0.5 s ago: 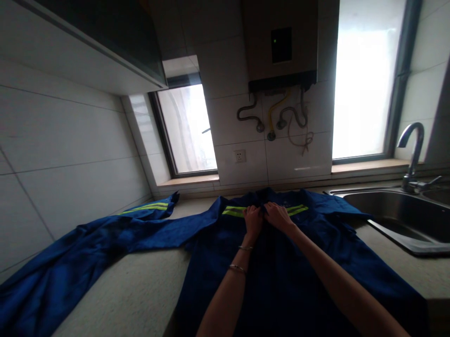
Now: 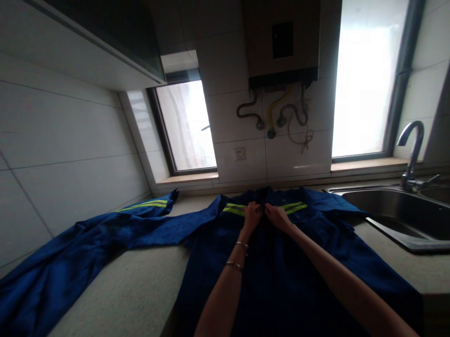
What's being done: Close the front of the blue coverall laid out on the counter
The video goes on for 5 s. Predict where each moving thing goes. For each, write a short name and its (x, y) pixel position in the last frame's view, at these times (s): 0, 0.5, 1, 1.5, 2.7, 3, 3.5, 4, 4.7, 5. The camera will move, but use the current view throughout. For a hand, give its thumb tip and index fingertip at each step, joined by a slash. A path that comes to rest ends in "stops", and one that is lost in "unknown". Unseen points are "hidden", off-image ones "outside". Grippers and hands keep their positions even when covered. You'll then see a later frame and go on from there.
left hand: (259, 208)/(263, 210) (258, 204)/(259, 202) (239, 231)/(239, 230) (240, 210)/(241, 215) (249, 211)/(253, 214) (249, 209)/(252, 213) (250, 208)/(251, 211) (250, 210)/(253, 213) (238, 192)/(241, 188) (263, 213)/(268, 209)
right hand: (267, 209)/(266, 211) (270, 203)/(267, 204) (248, 226)/(248, 227) (247, 220)/(251, 224) (248, 218)/(249, 225) (248, 218)/(251, 225) (249, 217)/(252, 226) (248, 216)/(250, 225) (261, 203)/(260, 213) (299, 217)/(290, 215)

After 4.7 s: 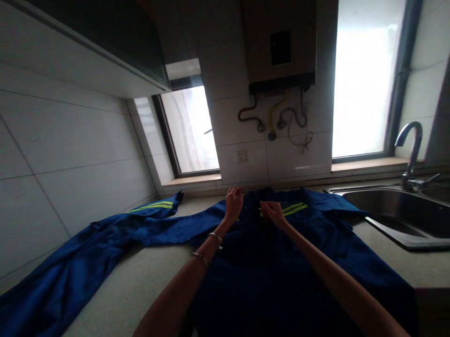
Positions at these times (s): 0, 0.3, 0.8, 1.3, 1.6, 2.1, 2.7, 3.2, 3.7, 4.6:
blue coverall jacket with yellow stripes: (274, 262) (275, 262) (280, 260) (280, 258) (279, 259) (279, 260) (280, 267) (281, 270) (280, 267) (288, 249)
left hand: (240, 193)/(244, 189) (264, 212)/(269, 209) (289, 223)/(291, 221) (296, 213)/(294, 215) (294, 213)/(296, 218) (294, 214)/(297, 218) (275, 217)/(278, 220) (248, 232)/(248, 235) (246, 227)/(243, 233) (264, 195)/(263, 194)
right hand: (262, 203)/(261, 213) (299, 217)/(291, 215) (300, 214)/(295, 215) (296, 208)/(292, 208) (295, 207)/(292, 208) (296, 205)/(294, 207) (300, 205)/(296, 203) (283, 206)/(277, 202) (279, 198)/(277, 198) (304, 136)/(295, 133)

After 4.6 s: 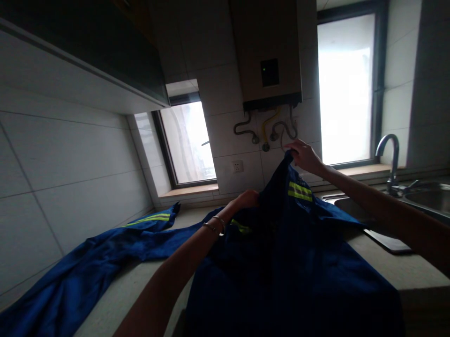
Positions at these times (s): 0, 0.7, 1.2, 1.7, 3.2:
blue coverall jacket with yellow stripes: (281, 257) (274, 267) (277, 278) (278, 291) (277, 284)
right hand: (292, 152)/(284, 149) (272, 202)/(269, 197) outside (286, 225)/(280, 226) (298, 271)/(299, 273)

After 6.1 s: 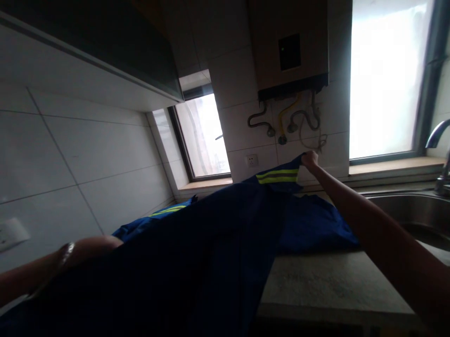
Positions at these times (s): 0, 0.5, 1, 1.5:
blue coverall jacket with yellow stripes: (218, 253) (236, 268) (228, 270) (221, 266)
right hand: (305, 158)/(303, 156) (287, 176)/(284, 176) (282, 164)/(279, 165) (268, 152)/(269, 155)

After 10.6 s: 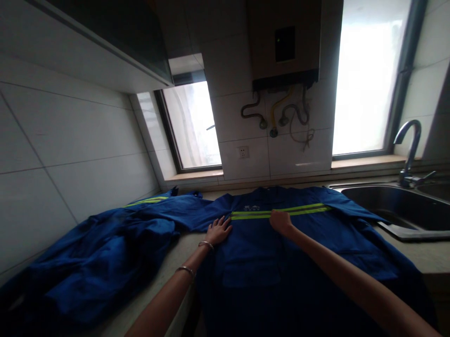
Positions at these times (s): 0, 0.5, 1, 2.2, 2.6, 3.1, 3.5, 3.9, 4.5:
left hand: (232, 227)/(230, 219) (231, 227)/(230, 219) (293, 243)/(287, 243) (304, 277)/(298, 253) unknown
right hand: (269, 219)/(274, 217) (285, 213)/(287, 220) (284, 212)/(287, 216) unknown

